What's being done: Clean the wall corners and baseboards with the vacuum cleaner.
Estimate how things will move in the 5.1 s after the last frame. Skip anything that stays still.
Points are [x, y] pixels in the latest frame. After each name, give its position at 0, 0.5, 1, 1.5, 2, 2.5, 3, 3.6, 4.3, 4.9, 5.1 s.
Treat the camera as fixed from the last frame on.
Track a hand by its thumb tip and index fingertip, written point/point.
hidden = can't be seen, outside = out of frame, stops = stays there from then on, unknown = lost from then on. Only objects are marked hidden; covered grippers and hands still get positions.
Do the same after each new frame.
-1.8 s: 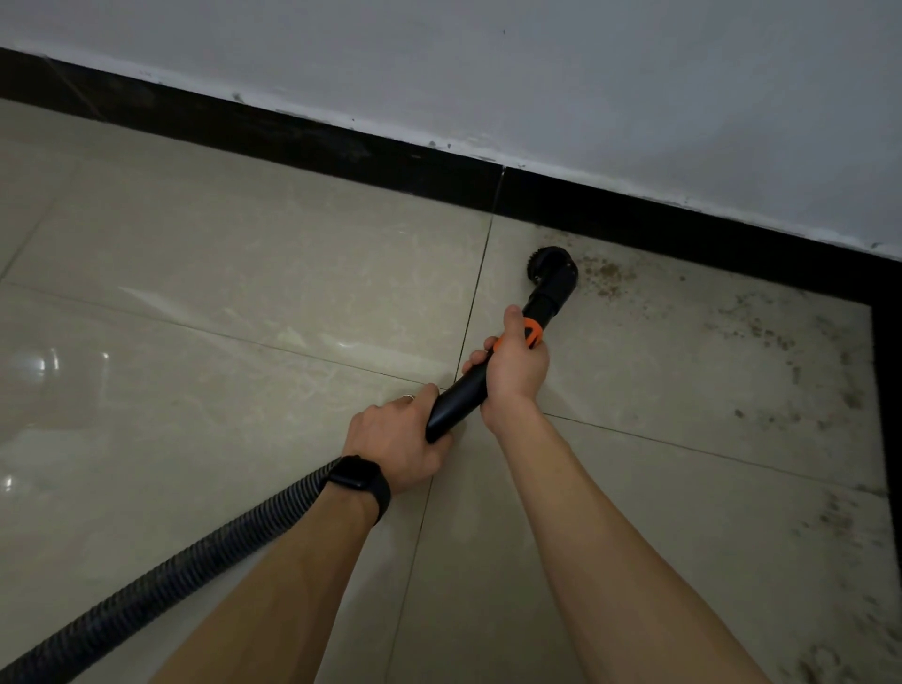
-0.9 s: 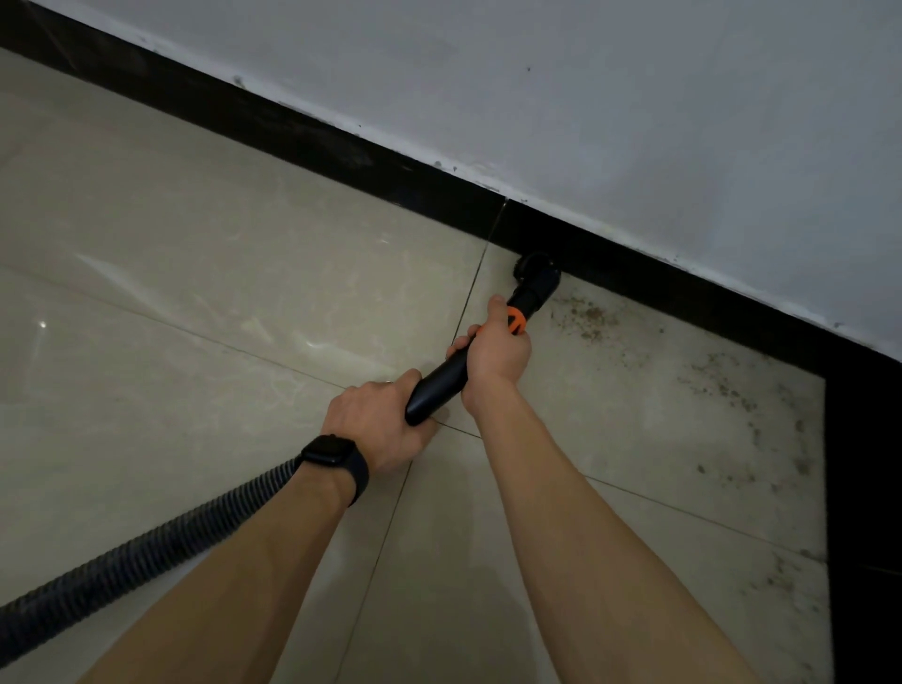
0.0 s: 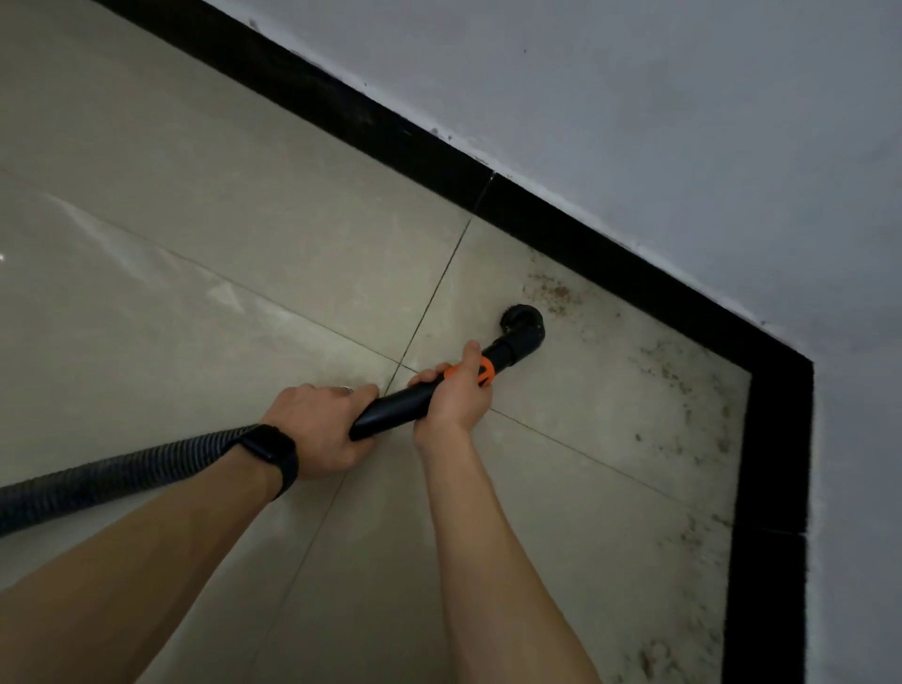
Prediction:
black vacuum hose with handle and brush nozzle: [400, 406] [424, 392] [436, 373] [444, 345] [425, 328] [401, 377] [440, 444] [448, 414] [467, 381] [458, 363] [448, 411]
left hand: [374, 431]/[367, 409] [398, 418]/[385, 393] [412, 399]/[400, 374] [422, 372]/[410, 350] [408, 359]/[395, 342] [378, 414]/[367, 393] [414, 480]/[409, 456] [427, 447]/[418, 424] [447, 410]/[437, 387] [440, 394]/[434, 375] [427, 442]/[421, 418]
right hand: [459, 341]/[449, 359] [471, 324]/[463, 343] [478, 304]/[471, 326] [487, 281]/[480, 301] [467, 263]/[460, 279] [454, 312]/[441, 334] [499, 378]/[485, 394] [497, 345]/[489, 363] [511, 314]/[503, 328] [506, 299]/[496, 315] [508, 351]/[495, 366]

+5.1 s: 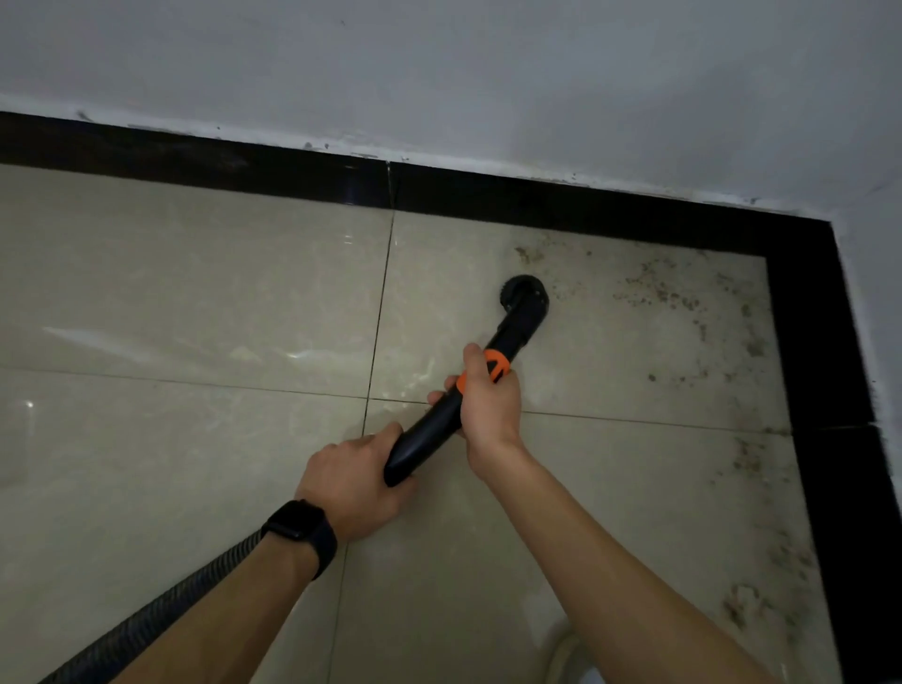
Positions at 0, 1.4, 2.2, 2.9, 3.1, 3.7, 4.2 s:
black vacuum hose with handle and brush nozzle: [426, 434] [470, 363] [441, 472] [486, 426] [491, 410] [485, 361] [433, 463]
left hand: [412, 475]/[399, 453] [455, 400]/[438, 383] [422, 511]/[410, 483] [466, 467]/[450, 443] [472, 449]/[456, 428] [472, 400]/[455, 381] [413, 501]/[399, 477]
right hand: [468, 348]/[465, 365] [495, 285]/[492, 303] [492, 392]/[487, 411] [519, 346]/[514, 366] [523, 331]/[518, 351] [509, 282]/[508, 303] [485, 390]/[481, 407]

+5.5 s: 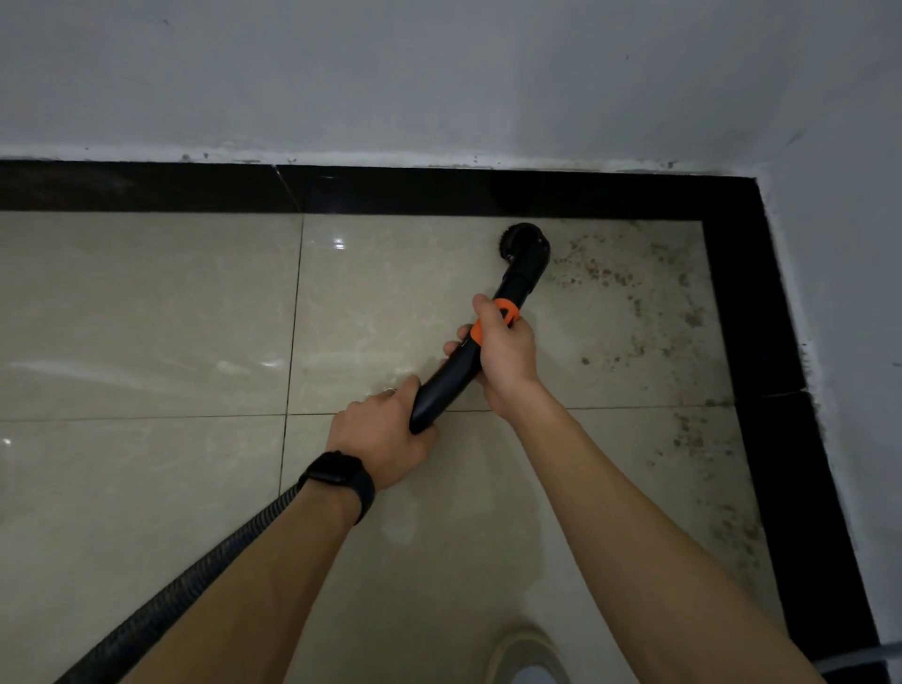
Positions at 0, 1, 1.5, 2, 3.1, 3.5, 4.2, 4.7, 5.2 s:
black vacuum hose with handle and brush nozzle: [445, 384] [252, 519] [429, 499] [496, 486] [472, 365] [484, 343] [565, 317] [564, 305] [563, 287]
left hand: [431, 422]/[415, 402] [233, 560]/[219, 546] [391, 536]/[383, 504] [468, 530]/[457, 497] [438, 413]/[430, 377] [439, 384]/[441, 351] [512, 344]/[521, 307] [518, 335]/[527, 308] [541, 334]/[539, 308]
right hand: [470, 302]/[470, 318] [311, 445]/[328, 456] [485, 436]/[487, 445] [532, 408]/[534, 414] [503, 291]/[503, 294] [526, 277]/[524, 281] [615, 268]/[613, 273] [633, 262]/[624, 275] [629, 228]/[622, 247]

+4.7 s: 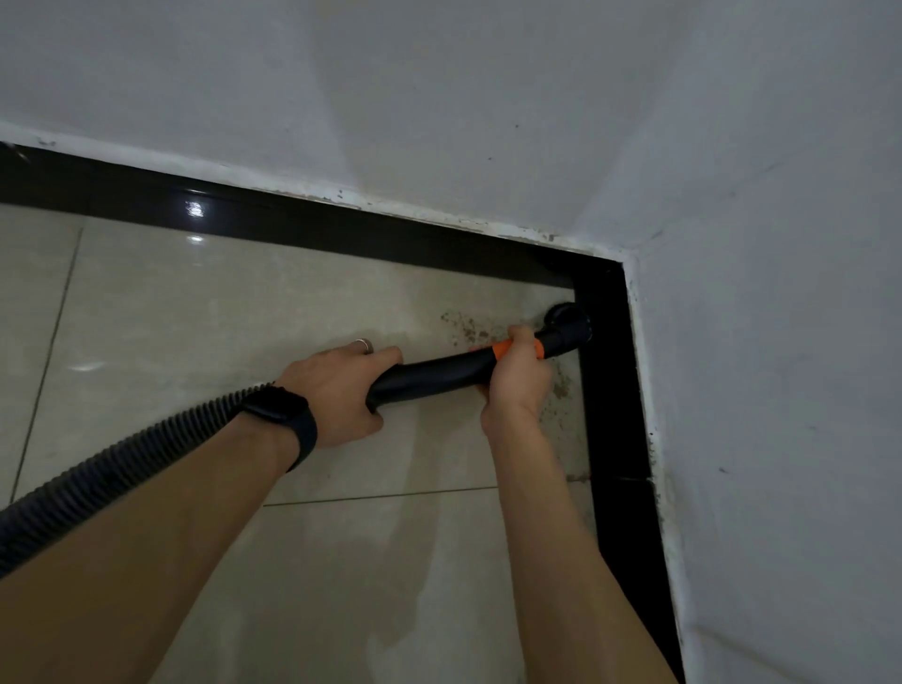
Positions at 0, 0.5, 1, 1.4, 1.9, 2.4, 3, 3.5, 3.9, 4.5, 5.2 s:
black vacuum hose with handle and brush nozzle: [434, 375] [435, 353] [439, 367] [440, 389] [218, 449] [255, 482] [336, 463] [401, 435] [448, 431] [399, 426] [239, 496]
left hand: [379, 409]/[391, 379] [405, 411]/[405, 381] [406, 429]/[408, 396] [393, 448]/[392, 411] [173, 543]/[155, 506] [236, 590]/[214, 556] [323, 542]/[305, 499] [381, 494]/[367, 460] [426, 487]/[412, 447] [369, 496]/[356, 462] [191, 570]/[176, 531]
right hand: [509, 333]/[500, 346] [508, 295]/[501, 311] [505, 312]/[498, 324] [487, 323]/[489, 331] [285, 351]/[310, 350] [307, 365]/[321, 367] [411, 358]/[393, 373] [468, 346]/[450, 361] [507, 350]/[490, 364] [452, 346]/[448, 362] [291, 417]/[303, 424]

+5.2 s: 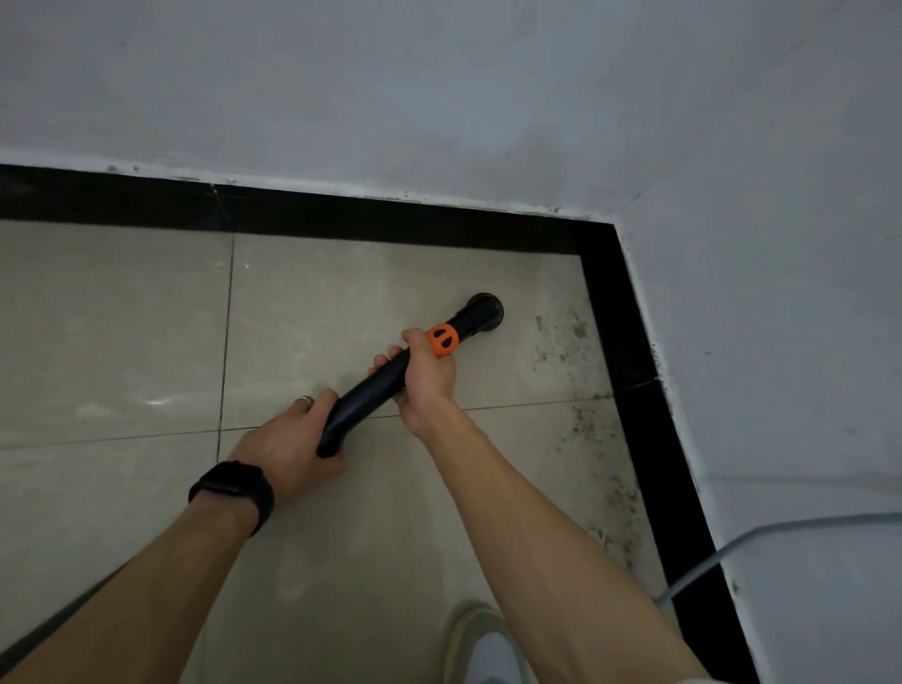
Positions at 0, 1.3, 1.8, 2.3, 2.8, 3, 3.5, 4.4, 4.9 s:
black vacuum hose with handle and brush nozzle: [368, 395] [471, 369] [499, 353] [494, 330] [481, 355] [436, 359] [356, 421] [446, 392] [485, 377]
left hand: [343, 445]/[333, 417] [453, 412]/[440, 388] [483, 396]/[468, 369] [497, 374]/[481, 355] [471, 406]/[458, 382] [420, 409]/[410, 385] [335, 477]/[327, 443] [425, 438]/[412, 411] [463, 422]/[449, 396]
right hand: [395, 341]/[402, 346] [495, 318]/[498, 322] [515, 306]/[522, 307] [515, 276]/[524, 283] [500, 307]/[502, 310] [464, 311]/[470, 314] [395, 365]/[402, 370] [471, 342]/[478, 346] [504, 331]/[511, 336]

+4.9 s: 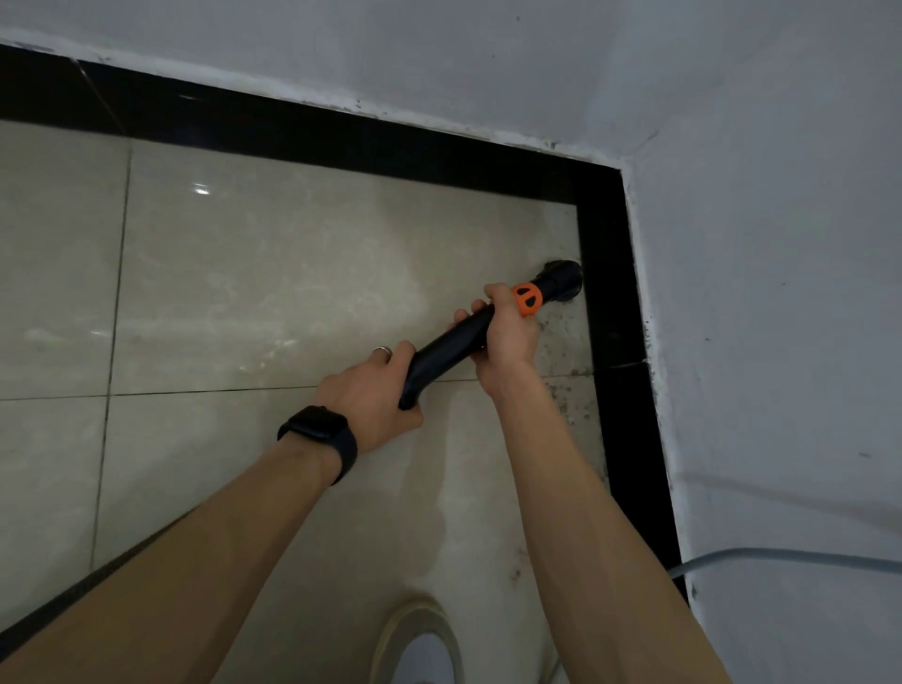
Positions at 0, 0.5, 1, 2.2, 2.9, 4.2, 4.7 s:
black vacuum hose with handle and brush nozzle: [447, 348] [461, 337] [225, 383] hidden hidden outside [385, 452]
left hand: [417, 400]/[401, 368] [435, 391]/[416, 357] [193, 460]/[186, 408] unknown
right hand: [476, 295]/[483, 300] [487, 280]/[495, 285] [282, 315]/[287, 323] unknown

